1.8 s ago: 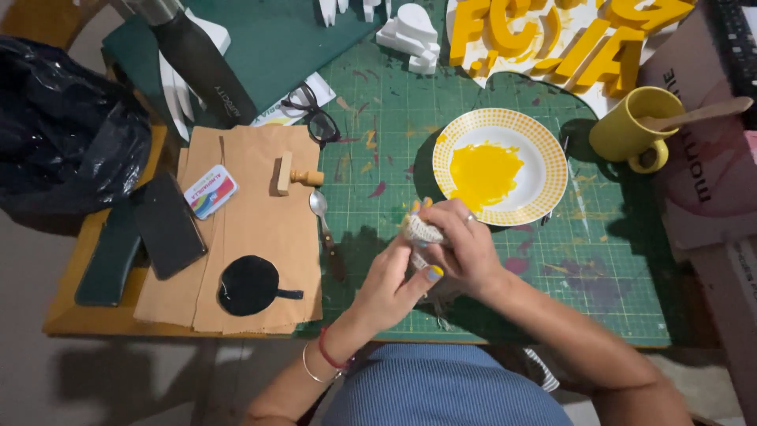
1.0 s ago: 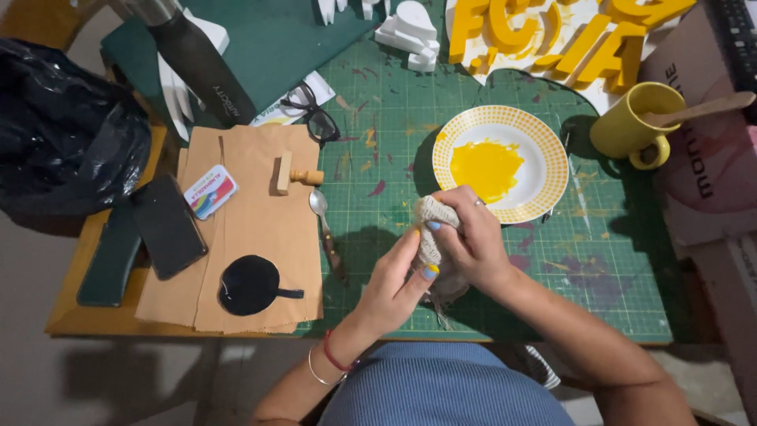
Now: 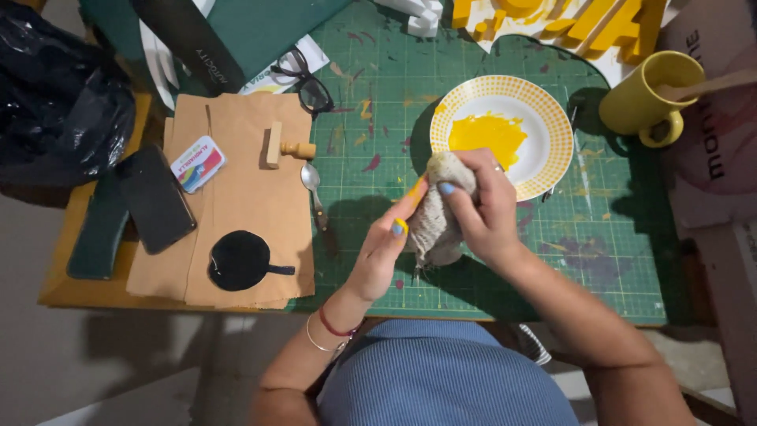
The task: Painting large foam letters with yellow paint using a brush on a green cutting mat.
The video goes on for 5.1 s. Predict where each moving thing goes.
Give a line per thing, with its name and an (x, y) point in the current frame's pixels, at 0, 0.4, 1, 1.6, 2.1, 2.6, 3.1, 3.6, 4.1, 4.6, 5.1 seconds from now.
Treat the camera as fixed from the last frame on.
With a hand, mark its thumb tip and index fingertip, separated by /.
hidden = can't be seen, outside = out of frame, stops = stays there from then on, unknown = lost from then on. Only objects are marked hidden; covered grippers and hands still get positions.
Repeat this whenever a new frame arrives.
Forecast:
paint-stained off-white rag: (438, 215) (416, 235) (423, 230) (426, 228) (414, 229) (415, 232) (420, 238) (449, 249) (422, 241) (410, 250) (414, 252)
left hand: (399, 226)/(430, 185) (371, 217)/(419, 178) (433, 266)/(407, 190) (427, 276)/(402, 197) (430, 267)/(393, 192) (407, 274)/(386, 199) (423, 267)/(397, 196) (351, 242)/(386, 182) (389, 244)/(381, 185) (390, 223)/(377, 167) (398, 220)/(371, 163)
right hand: (445, 187)/(450, 157) (417, 227)/(414, 204) (423, 219)/(436, 190) (437, 202)/(444, 177) (419, 225)/(418, 198) (417, 223)/(419, 198) (431, 191)/(414, 179) (446, 184)/(428, 181) (414, 223)/(413, 196) (400, 241)/(394, 212) (409, 232)/(393, 201)

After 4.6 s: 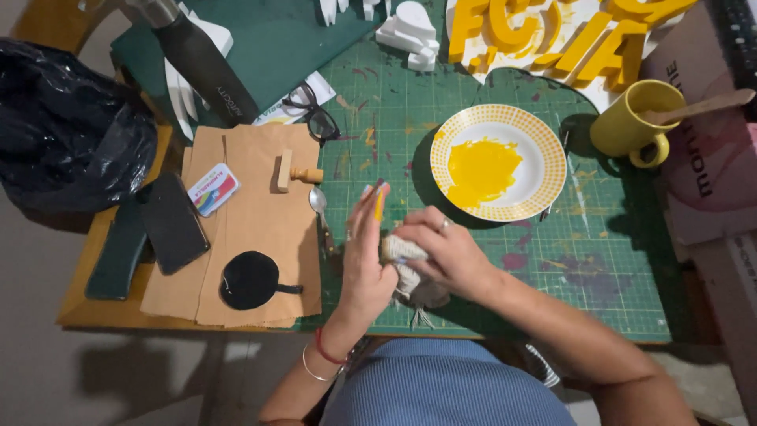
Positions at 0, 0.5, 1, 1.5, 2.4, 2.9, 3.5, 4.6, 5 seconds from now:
left hand: (392, 245)/(380, 192) (400, 241)/(374, 188) (399, 243)/(397, 195) (404, 253)/(399, 211) (379, 241)/(389, 232) (375, 236)/(390, 226) (392, 245)/(395, 232) (390, 250)/(379, 193) (379, 235)/(374, 196)
right hand: (402, 261)/(396, 234) (410, 252)/(395, 223) (409, 262)/(392, 231) (415, 252)/(400, 223) (429, 242)/(413, 224) (411, 249)/(412, 221) (420, 230)/(432, 236) (411, 260)/(388, 239) (414, 241)/(398, 216)

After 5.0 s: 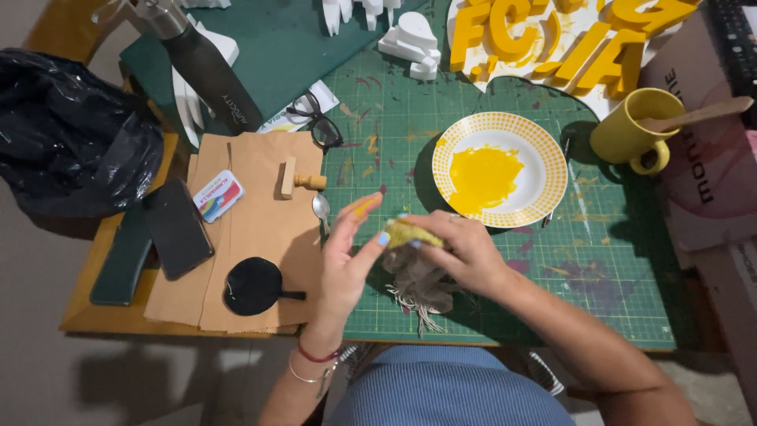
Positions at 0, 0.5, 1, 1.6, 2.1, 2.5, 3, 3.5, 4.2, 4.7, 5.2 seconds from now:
left hand: (383, 239)/(378, 200) (402, 244)/(401, 202) (414, 244)/(396, 208) (403, 241)/(409, 209) (414, 242)/(414, 205) (377, 227)/(372, 191) (395, 245)/(393, 229) (383, 241)/(387, 231) (384, 244)/(387, 232) stops
right hand: (418, 245)/(402, 219) (406, 254)/(396, 232) (415, 232)/(402, 230) (409, 246)/(401, 239) (415, 237)/(410, 250) (412, 245)/(402, 239) (412, 238)/(413, 214) (415, 242)/(404, 222) (411, 241)/(406, 229) (414, 242)/(403, 224) (415, 235)/(408, 227)

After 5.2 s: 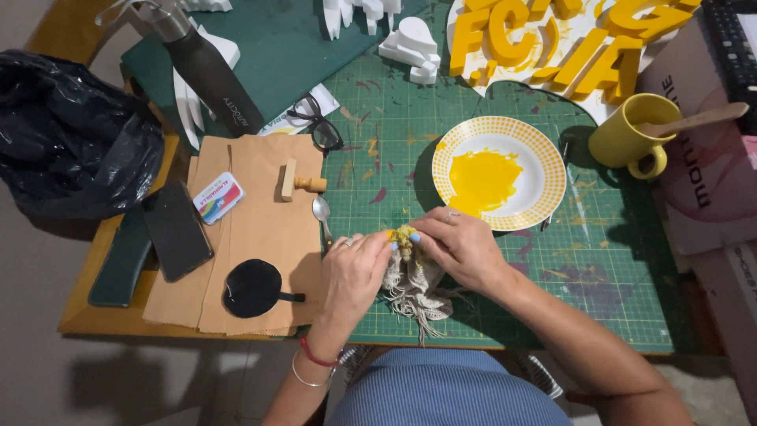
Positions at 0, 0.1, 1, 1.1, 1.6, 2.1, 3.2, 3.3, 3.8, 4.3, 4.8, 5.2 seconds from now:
right hand: (415, 237)/(408, 229) (415, 235)/(409, 228) (412, 244)/(410, 230) (412, 243)/(409, 230) (413, 242)/(407, 229) (409, 247)/(405, 234) (405, 253)/(404, 233) (405, 253)/(403, 232) (413, 243)/(408, 239) (417, 236)/(410, 237) (417, 239)/(409, 235) (415, 243)/(406, 239)

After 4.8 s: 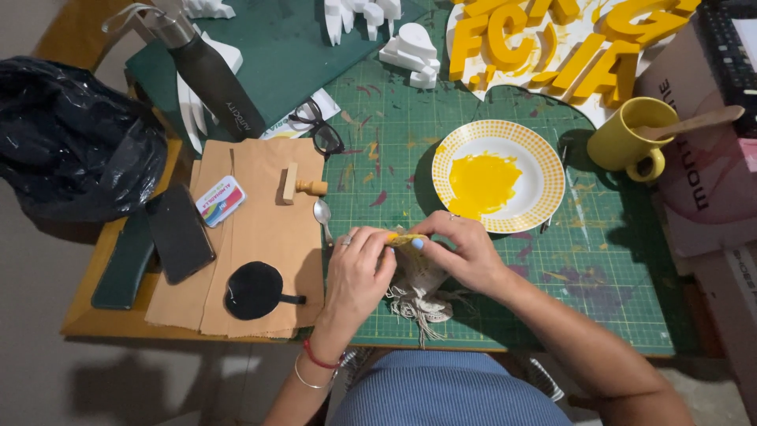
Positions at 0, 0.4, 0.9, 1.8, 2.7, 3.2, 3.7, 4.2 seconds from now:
left hand: (390, 246)/(393, 239) (388, 243)/(387, 242) (391, 242)/(388, 241) (382, 253)/(392, 255) (390, 251)/(390, 244) (390, 250)/(393, 246) (395, 248)/(392, 229) (402, 253)/(397, 225)

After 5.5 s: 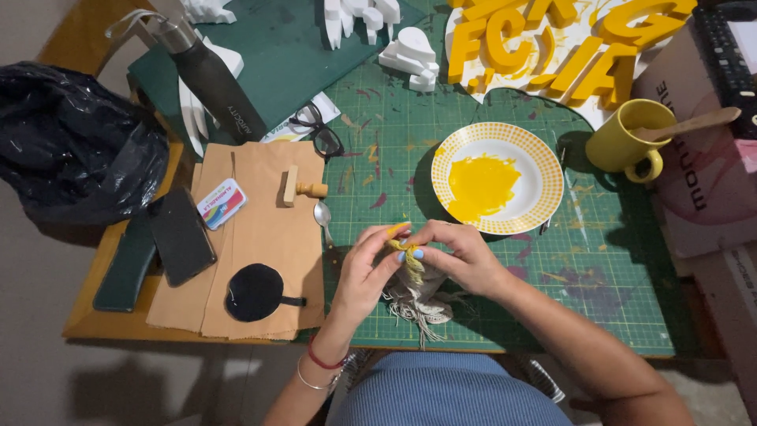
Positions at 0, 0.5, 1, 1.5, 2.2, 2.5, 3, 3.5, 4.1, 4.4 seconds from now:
left hand: (406, 252)/(407, 226) (407, 254)/(403, 225) (397, 246)/(396, 224) (397, 253)/(389, 250) (390, 248)/(393, 243) (392, 250)/(391, 247) (394, 248)/(392, 223) (414, 268)/(404, 224) (397, 262)/(396, 220) (401, 264)/(396, 218)
right hand: (414, 251)/(407, 248) (414, 250)/(409, 249) (408, 253)/(404, 246) (412, 249)/(408, 236) (407, 255)/(403, 239) (406, 256)/(401, 236) (417, 245)/(416, 233) (409, 249)/(403, 238) (413, 248)/(421, 247) (411, 249)/(422, 246)

